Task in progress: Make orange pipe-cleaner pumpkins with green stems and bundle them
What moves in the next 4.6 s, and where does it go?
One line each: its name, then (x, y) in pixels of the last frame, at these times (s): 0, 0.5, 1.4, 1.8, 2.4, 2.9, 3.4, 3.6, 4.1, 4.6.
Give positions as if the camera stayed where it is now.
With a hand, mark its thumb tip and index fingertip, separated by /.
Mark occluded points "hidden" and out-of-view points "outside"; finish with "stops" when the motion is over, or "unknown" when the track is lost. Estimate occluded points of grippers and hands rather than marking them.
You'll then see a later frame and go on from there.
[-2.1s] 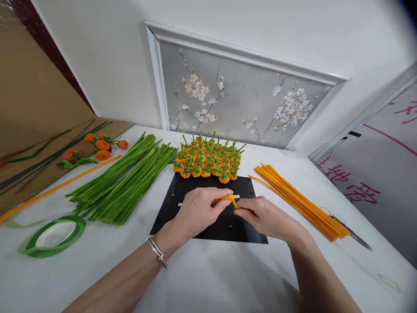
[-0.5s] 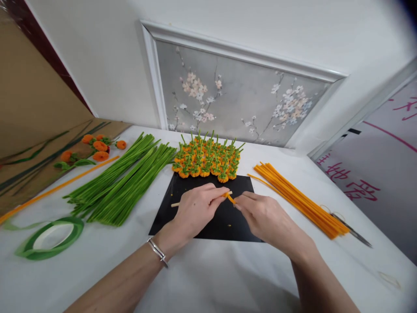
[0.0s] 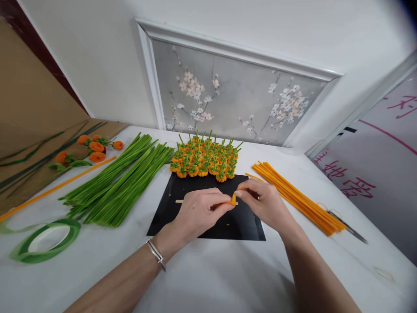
orange pipe cleaner coil: (232, 201) (226, 193) (231, 206) (226, 199) (222, 198) (229, 200) (226, 199) (227, 201) (233, 197) (232, 194)
thin wooden stick: (207, 203) (204, 199) (206, 202) (208, 201) hidden hidden hidden (220, 207) (228, 202) (229, 196)
left hand: (231, 203)/(233, 207) (225, 195)/(230, 185) (230, 206)/(230, 209) (228, 200)/(236, 193) (229, 197)/(230, 206) (233, 201)/(230, 217) (232, 190)/(238, 199) (227, 187)/(236, 202) (232, 195)/(231, 214) (232, 203)/(230, 206)
right hand: (237, 191)/(237, 196) (236, 199)/(238, 210) (236, 199)/(249, 211) (233, 193)/(245, 201) (232, 197)/(225, 187) (235, 202)/(231, 197) (237, 189)/(236, 189) (246, 185)/(244, 185) (248, 187)/(242, 183) (248, 185)/(242, 180)

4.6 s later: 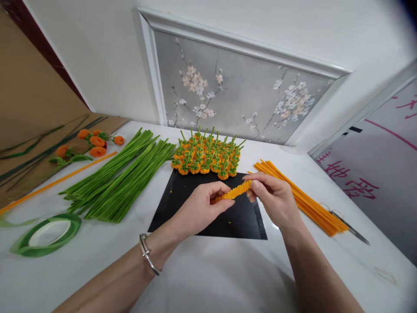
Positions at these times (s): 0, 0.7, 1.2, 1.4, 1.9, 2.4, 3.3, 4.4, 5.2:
orange pipe cleaner coil: (235, 192) (238, 191) (230, 191) (230, 192) (229, 187) (226, 195) (227, 193) (223, 194) (227, 194)
left hand: (235, 201)/(233, 204) (237, 198)/(235, 205) (231, 194)/(236, 194) (227, 193)/(231, 195) (219, 195)/(220, 180) (220, 195)/(222, 201) (222, 195)/(225, 196) (225, 197)/(223, 197) (228, 199)/(226, 193)
right hand: (252, 183)/(245, 178) (251, 185)/(244, 180) (248, 190)/(243, 189) (246, 191)/(239, 191) (246, 187)/(240, 184) (235, 196)/(227, 189) (240, 194)/(232, 193) (240, 200)/(231, 197) (244, 195)/(237, 195)

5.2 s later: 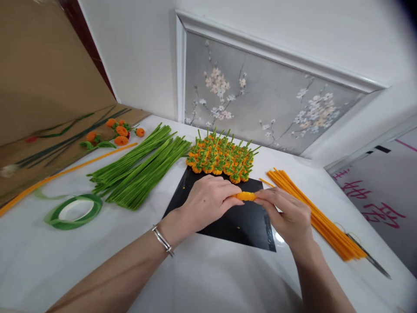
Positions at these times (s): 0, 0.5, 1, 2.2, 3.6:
orange pipe cleaner coil: (242, 197) (244, 195) (246, 196) (239, 197) (218, 186)
left hand: (243, 201)/(241, 195) (239, 196)/(240, 195) (240, 198)/(239, 194) (238, 202)/(242, 195) (226, 189)/(227, 193)
right hand: (260, 199)/(254, 198) (261, 199)/(256, 197) (261, 198)/(257, 196) (261, 199)/(254, 198) (269, 189)/(267, 193)

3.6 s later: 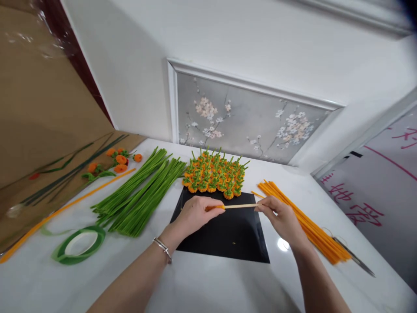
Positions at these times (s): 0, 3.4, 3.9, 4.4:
orange pipe cleaner coil: (216, 207) hidden hidden (211, 214)
thin wooden stick: (240, 206) (257, 213) stops
green pipe cleaner: hidden (132, 213) (225, 168) (262, 226)
right hand: (261, 205)/(259, 209) (131, 219)/(116, 227) (191, 209)/(173, 202) (239, 213)/(231, 208)

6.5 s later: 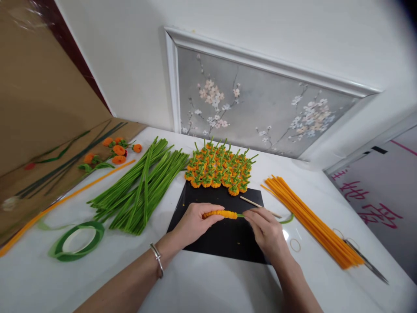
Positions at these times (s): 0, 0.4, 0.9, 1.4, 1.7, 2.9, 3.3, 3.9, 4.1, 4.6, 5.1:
green pipe cleaner: (264, 221) (264, 222) (254, 219) (254, 217) (252, 219) (250, 219) (249, 219) (246, 221) (246, 220) (239, 222) (242, 217)

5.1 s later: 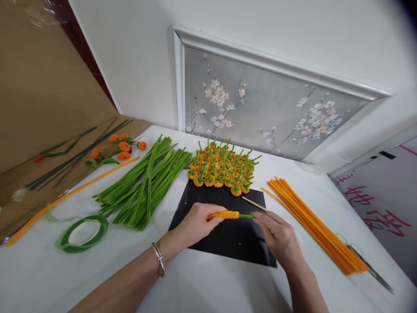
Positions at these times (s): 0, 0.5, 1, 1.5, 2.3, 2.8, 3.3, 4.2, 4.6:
orange pipe cleaner coil: (223, 215) (228, 216) (231, 221) (230, 220) (227, 212) (236, 214) (235, 209) (219, 222) (215, 227)
green pipe cleaner: (244, 217) (240, 215) (236, 222) (230, 220) (220, 214) (230, 218) (230, 211) (211, 227) (210, 229)
left hand: (222, 217)/(228, 214) (230, 225)/(239, 211) (232, 224)/(240, 226) (231, 220)/(235, 229) (223, 204)/(227, 204) (228, 229)/(234, 209) (229, 221)/(232, 202) (234, 219)/(237, 220) (229, 219)/(224, 229)
right hand: (258, 219)/(249, 215) (261, 217)/(250, 214) (242, 221)/(234, 218) (245, 221)/(239, 222) (244, 217)/(239, 203) (249, 217)/(243, 209) (243, 220)/(241, 209) (234, 227)/(232, 223) (241, 225)/(238, 230)

